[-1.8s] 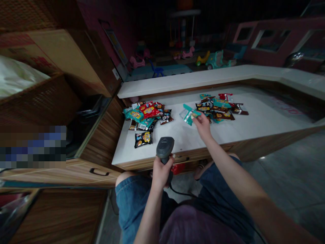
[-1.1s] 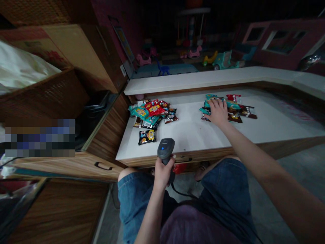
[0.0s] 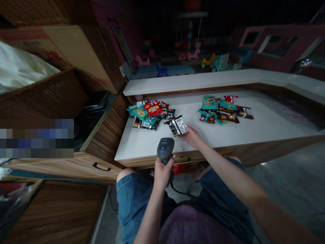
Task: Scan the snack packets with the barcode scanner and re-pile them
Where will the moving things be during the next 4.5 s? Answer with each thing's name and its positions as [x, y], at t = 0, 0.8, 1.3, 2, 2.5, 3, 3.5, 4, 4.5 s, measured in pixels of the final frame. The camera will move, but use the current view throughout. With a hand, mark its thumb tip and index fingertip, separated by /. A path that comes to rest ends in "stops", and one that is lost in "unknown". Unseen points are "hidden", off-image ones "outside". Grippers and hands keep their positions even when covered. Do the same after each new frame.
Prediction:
gray barcode scanner: hidden [173, 142] [169, 146] [165, 149] [164, 149] [170, 146] stops
black snack packet: [178, 126] [179, 125] [214, 100] stops
red snack packet: [153, 108] [153, 108] [153, 108] [153, 108] [164, 108] [182, 126] [182, 126] [214, 99] [222, 98]
right hand: [182, 127]/[181, 127] [182, 131]/[181, 127] [216, 105]/[216, 97] [161, 119]/[156, 108] [168, 113]/[166, 109] [191, 125]/[188, 124] [191, 125]/[188, 125] [218, 106]/[216, 99] [200, 111]/[196, 103]

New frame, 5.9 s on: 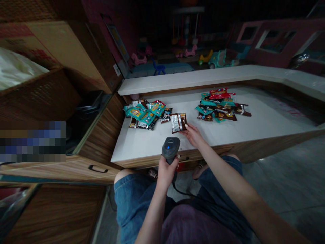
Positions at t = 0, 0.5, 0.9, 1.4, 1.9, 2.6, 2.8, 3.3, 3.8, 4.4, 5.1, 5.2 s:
gray barcode scanner: [171, 148] [171, 148] [171, 149] [168, 149] [167, 150] [164, 149] [166, 149] [170, 148] [170, 148] [169, 149] [162, 151] [162, 150]
brown snack packet: [178, 123] [178, 123] [178, 123] [189, 118] [205, 126] [206, 129] stops
teal snack packet: [158, 108] [158, 108] [158, 108] [158, 108] [158, 108] [162, 110] [170, 113] [176, 121] [177, 121] [207, 121] [209, 123] [209, 123]
left hand: [179, 157]/[176, 156] [179, 156]/[176, 157] [179, 157]/[176, 157] [178, 157]/[174, 157] [177, 156]/[173, 158] [172, 157]/[169, 157] [174, 157]/[171, 157] [178, 156]/[174, 155] [178, 156]/[175, 156] [177, 157]/[174, 157] [170, 158]/[168, 157] [170, 158]/[168, 157]
right hand: [185, 125]/[185, 125] [185, 125]/[185, 124] [185, 126]/[185, 124] [192, 124]/[191, 119] [207, 131]/[204, 123] [164, 115]/[163, 109] [174, 114]/[174, 113] [184, 123]/[182, 124] [184, 123]/[182, 124] [210, 127]/[206, 120] [167, 119]/[162, 113] [169, 118]/[164, 113]

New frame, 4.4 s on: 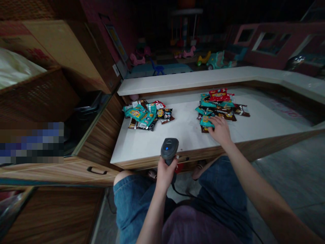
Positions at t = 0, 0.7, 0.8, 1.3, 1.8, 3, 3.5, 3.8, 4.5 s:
gray barcode scanner: [169, 149] [163, 151] [163, 151] [170, 149] [170, 149] [163, 151] [165, 150] [168, 151] [165, 151]
black snack packet: [164, 113] [163, 115] [164, 115] [179, 123] [179, 124] [188, 121] stops
brown snack packet: [167, 120] [167, 120] [167, 120] [167, 120] [167, 120] [163, 118] [171, 127] [175, 126] [187, 116]
left hand: [178, 157]/[175, 157] [171, 158]/[169, 158] [171, 158]/[168, 158] [178, 158]/[174, 157] [178, 157]/[175, 157] [172, 157]/[168, 158] stops
right hand: [210, 127]/[206, 121] [167, 120]/[162, 113] [169, 119]/[164, 113] [183, 123]/[183, 124] [182, 123]/[181, 124] [163, 119]/[166, 116] [174, 128]/[176, 125] [179, 128]/[180, 125] [192, 114]/[190, 112]

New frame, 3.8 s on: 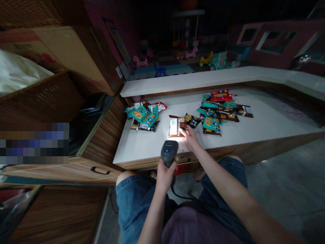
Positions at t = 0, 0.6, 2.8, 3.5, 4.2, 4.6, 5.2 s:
gray barcode scanner: [169, 152] [166, 152] [166, 151] [165, 152] [160, 154] [164, 152] [166, 152]
brown snack packet: [177, 127] [189, 117] [192, 118] hidden hidden hidden hidden
teal snack packet: [139, 114] [139, 114] [174, 129] [192, 114] stops
teal snack packet: [149, 121] [149, 121] [149, 121] [149, 121] [150, 123] [169, 126] [172, 125]
left hand: [176, 160]/[173, 159] [174, 160]/[172, 160] [174, 160]/[171, 159] [173, 159]/[170, 159] [169, 161]/[166, 160] [172, 160]/[169, 160] [174, 159]/[171, 160]
right hand: [180, 129]/[182, 126] [194, 115]/[192, 113] [179, 126]/[177, 125] [193, 110]/[193, 106] [153, 126]/[149, 121] [174, 125]/[173, 124] [177, 125]/[175, 122]

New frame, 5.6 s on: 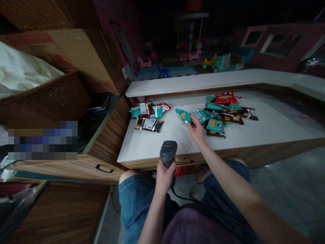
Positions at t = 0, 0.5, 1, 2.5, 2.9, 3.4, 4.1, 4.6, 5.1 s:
gray barcode scanner: [168, 152] [167, 152] [162, 155] [167, 153] [168, 152] [163, 154] [160, 154] [169, 147] [169, 147]
teal snack packet: [185, 117] [197, 112] [201, 114] stops
black snack packet: [153, 125] [153, 125] [151, 126] [180, 122] [203, 108] stops
brown snack packet: [140, 124] [140, 124] [140, 124] [140, 124] [140, 124] [140, 124] [157, 128] [171, 128] [170, 128]
left hand: [177, 159]/[174, 159] [176, 160]/[173, 159] [171, 161]/[168, 162] [175, 160]/[172, 159] [175, 160]/[172, 160] [172, 161]/[169, 161] [169, 161]/[166, 161] [178, 155]/[175, 154] [178, 154]/[175, 155]
right hand: [186, 122]/[187, 116] [197, 118]/[194, 110] [156, 131]/[161, 124] [183, 124]/[186, 117] [206, 113]/[201, 106] [158, 125]/[158, 126] [161, 129]/[163, 127] [175, 133]/[174, 130] [175, 134]/[173, 130]

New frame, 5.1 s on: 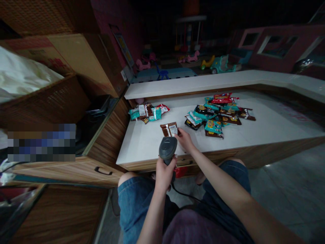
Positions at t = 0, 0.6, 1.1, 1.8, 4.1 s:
gray barcode scanner: [168, 148] [165, 151] [164, 152] [162, 154] [159, 153]
brown snack packet: [169, 129] [203, 102] [207, 107] stops
teal snack packet: [155, 113] [155, 113] [155, 113] hidden [183, 114]
left hand: [176, 156]/[174, 156] [174, 158]/[172, 156] [171, 159]/[169, 159] [169, 161]/[167, 160] [168, 159]/[166, 159]
right hand: [174, 135]/[172, 132] [207, 108]/[204, 101] [174, 118]/[172, 115] unknown

